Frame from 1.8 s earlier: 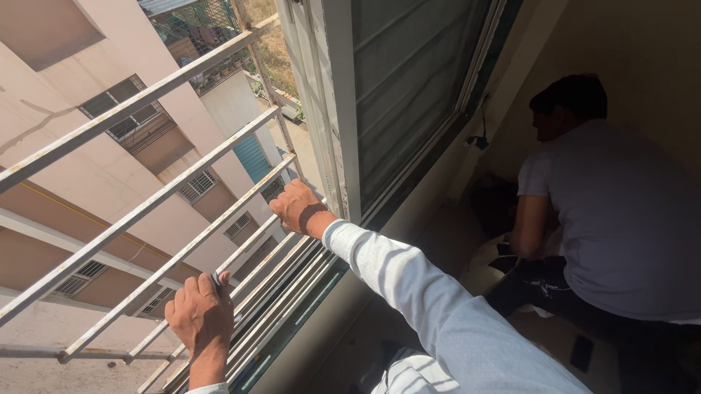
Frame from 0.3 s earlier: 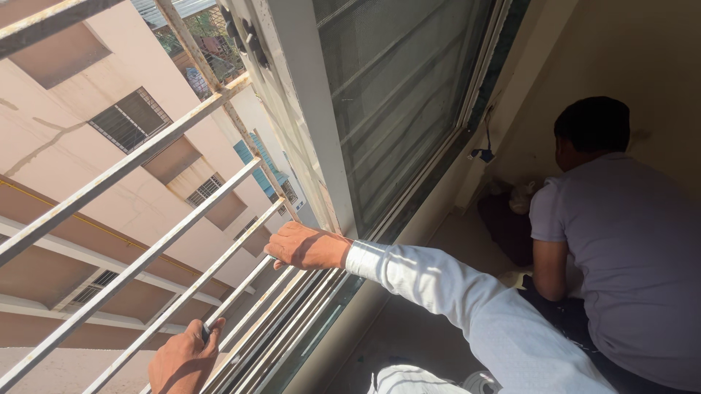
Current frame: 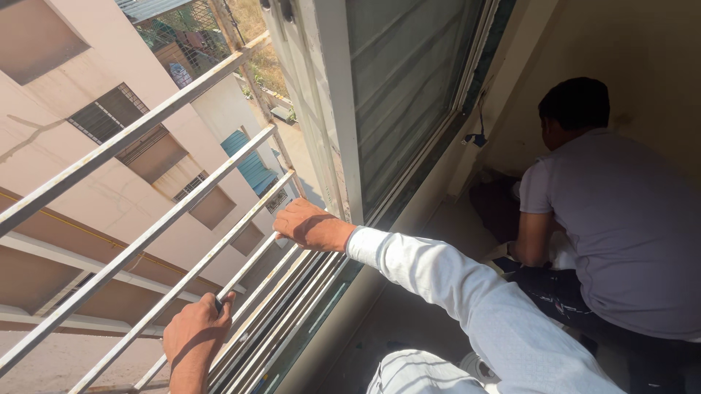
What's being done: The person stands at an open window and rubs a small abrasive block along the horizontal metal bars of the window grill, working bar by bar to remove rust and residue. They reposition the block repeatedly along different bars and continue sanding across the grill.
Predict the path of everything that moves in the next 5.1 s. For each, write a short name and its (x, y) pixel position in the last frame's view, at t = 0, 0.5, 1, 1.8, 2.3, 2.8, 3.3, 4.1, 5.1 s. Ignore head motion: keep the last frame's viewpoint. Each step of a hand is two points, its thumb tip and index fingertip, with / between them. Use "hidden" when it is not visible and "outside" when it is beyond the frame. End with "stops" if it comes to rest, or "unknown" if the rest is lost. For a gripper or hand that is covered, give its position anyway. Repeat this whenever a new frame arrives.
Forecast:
dark grey sandpaper piece: (219, 305) (216, 299) (179, 333) (243, 274) (216, 296) (214, 297) hidden hidden hidden
teal-backed sandpaper piece: hidden hidden hidden hidden hidden hidden (257, 253) (242, 273) (250, 259)
left hand: (233, 295)/(213, 318) (218, 305)/(210, 311) (184, 332)/(176, 341) (251, 267)/(238, 277) (228, 292)/(217, 309) (226, 290)/(219, 307) (224, 290)/(218, 306) (225, 290)/(217, 305) (225, 294)/(216, 300)
right hand: (276, 238)/(278, 231) (225, 299)/(211, 296) (282, 225)/(272, 225) (282, 227)/(260, 227) (299, 227)/(266, 218) (243, 294)/(218, 285) (270, 247)/(248, 249) (267, 275)/(232, 263) (273, 254)/(236, 251)

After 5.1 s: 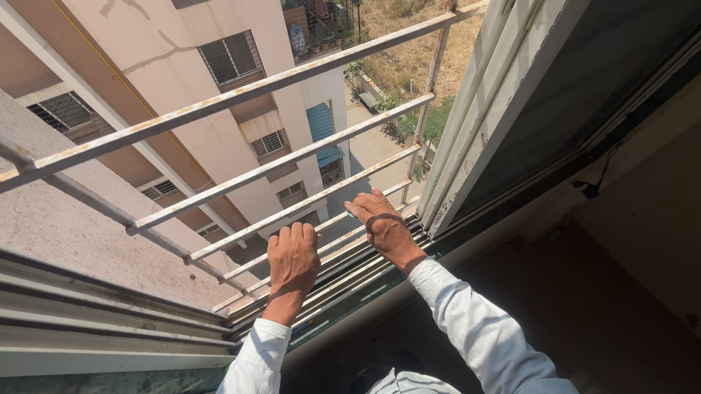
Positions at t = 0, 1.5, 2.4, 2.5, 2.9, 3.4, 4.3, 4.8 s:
dark grey sandpaper piece: hidden (351, 207) (248, 243) (266, 243) (263, 249) (259, 257) hidden hidden
teal-backed sandpaper piece: (350, 212) (357, 206) (353, 204) (353, 205) (352, 209) (353, 208) (358, 207) (375, 202)
left hand: (318, 234)/(309, 236) (345, 206)/(344, 213) (269, 245)/(263, 251) (268, 242)/(262, 254) (273, 256)/(258, 250) (266, 268)/(252, 247) (281, 233)/(275, 251) (273, 253)/(269, 258)
right hand: (370, 217)/(344, 200) (372, 219)/(353, 200) (356, 208)/(350, 203) (356, 208)/(350, 204) (355, 211)/(347, 207) (357, 210)/(347, 204) (362, 210)/(352, 201) (376, 207)/(363, 198)

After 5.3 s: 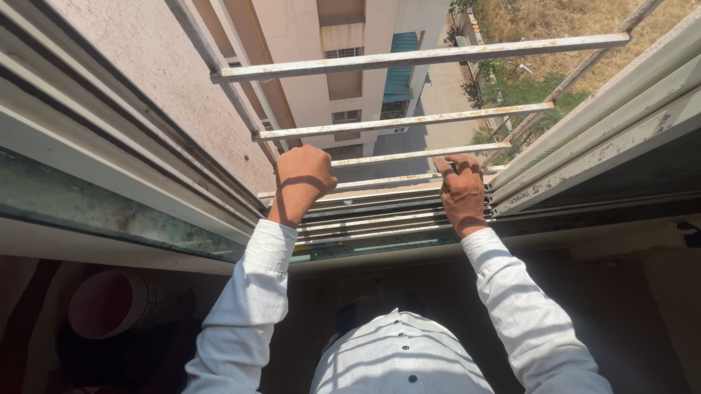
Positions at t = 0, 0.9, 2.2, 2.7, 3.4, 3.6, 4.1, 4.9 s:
dark grey sandpaper piece: hidden hidden (329, 167) (345, 207) (348, 174) (343, 169) (345, 193) (329, 195)
teal-backed sandpaper piece: (447, 166) (347, 196) (458, 177) (458, 176) (459, 177) (459, 176) (462, 179) (451, 177)
left hand: (326, 176)/(322, 170) (330, 173)/(324, 165) (322, 171)/(332, 153) (341, 209)/(341, 196) (343, 172)/(352, 161) (338, 169)/(343, 154) (333, 201)/(343, 174) (318, 200)/(325, 173)
right hand: (448, 173)/(432, 152) (358, 192)/(340, 173) (464, 180)/(455, 158) (463, 179)/(455, 157) (463, 179)/(456, 158) (465, 180)/(457, 157) (469, 180)/(461, 156) (462, 188)/(446, 158)

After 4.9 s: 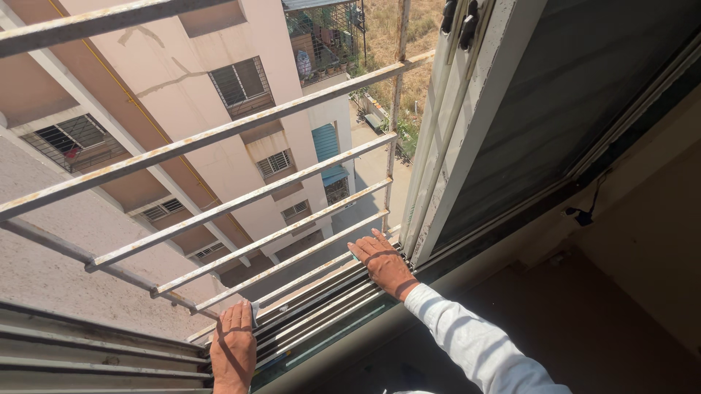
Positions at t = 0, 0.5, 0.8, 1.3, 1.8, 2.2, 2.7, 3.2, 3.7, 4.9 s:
dark grey sandpaper piece: (254, 312) (311, 281) (276, 299) (291, 288) (269, 300) (269, 301) (268, 301) (264, 304) (271, 298) (277, 292)
teal-backed sandpaper piece: (355, 253) (353, 254) (354, 253) (351, 255) (282, 296) (353, 255) (289, 289) (342, 258) hidden hidden
left hand: (245, 320)/(245, 293) (301, 289)/(300, 262) (269, 305)/(267, 280) (283, 293)/(283, 267) (265, 308)/(263, 277) (263, 310)/(262, 278) (262, 308)/(262, 279) (258, 313)/(257, 284) (265, 306)/(264, 282) (275, 301)/(273, 281)
right hand: (368, 258)/(344, 240) (368, 258)/(344, 240) (363, 255)/(343, 239) (356, 257)/(339, 241) (283, 295)/(264, 278) (351, 254)/(340, 237) (288, 287)/(274, 270) (338, 257)/(331, 249) (348, 255)/(347, 244) (370, 252)/(343, 242)

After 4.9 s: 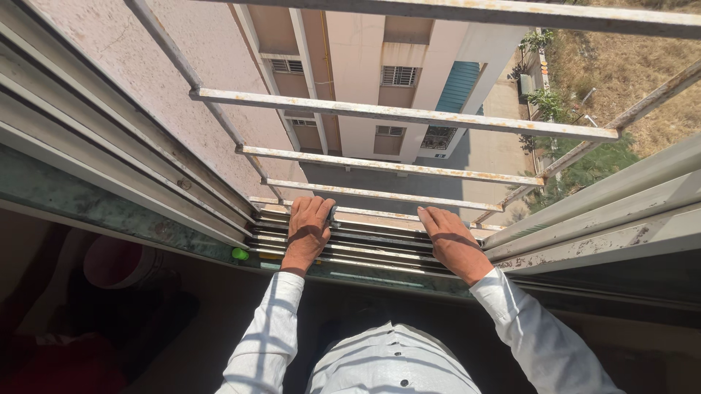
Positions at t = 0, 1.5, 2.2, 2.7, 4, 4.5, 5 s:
dark grey sandpaper piece: (332, 213) (327, 214) (312, 213) (386, 221) (310, 213) stops
teal-backed sandpaper piece: hidden (362, 218) (394, 222) (392, 221) hidden hidden (447, 372)
left hand: (325, 220)/(334, 202) (319, 221)/(327, 198) (311, 212)/(309, 208) (380, 221)/(376, 220) (314, 212)/(306, 211) stops
right hand: (441, 236)/(422, 209) (380, 228)/(360, 203) (394, 222)/(393, 214) (392, 222)/(390, 213) outside unknown

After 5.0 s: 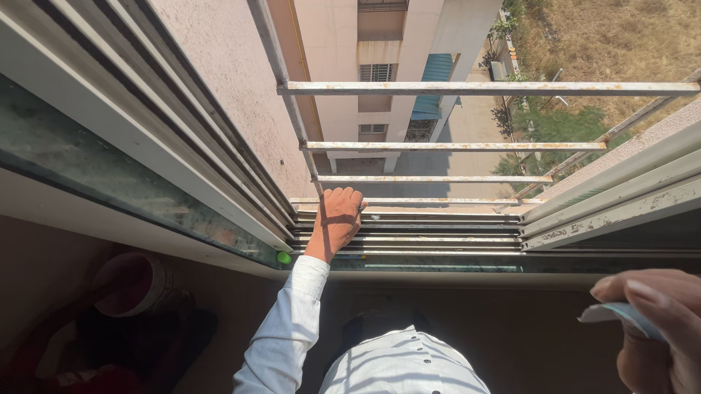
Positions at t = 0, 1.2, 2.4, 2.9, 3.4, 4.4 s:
dark grey sandpaper piece: (361, 205) (383, 201) (370, 206) (391, 204) (378, 205) (479, 208)
teal-backed sandpaper piece: (620, 317) (475, 149) (539, 150) (538, 151) (408, 153) (538, 151)
left hand: (364, 203)/(357, 205) (375, 206)/(384, 186) (362, 211)/(367, 201) (385, 207)/(389, 203) (375, 206)/(374, 202) (468, 209)/(472, 202)
right hand: (588, 269)/(585, 232) (487, 157)/(477, 128) (538, 152)/(539, 139) (537, 152)/(539, 137) (406, 162)/(413, 137) (532, 158)/(543, 140)

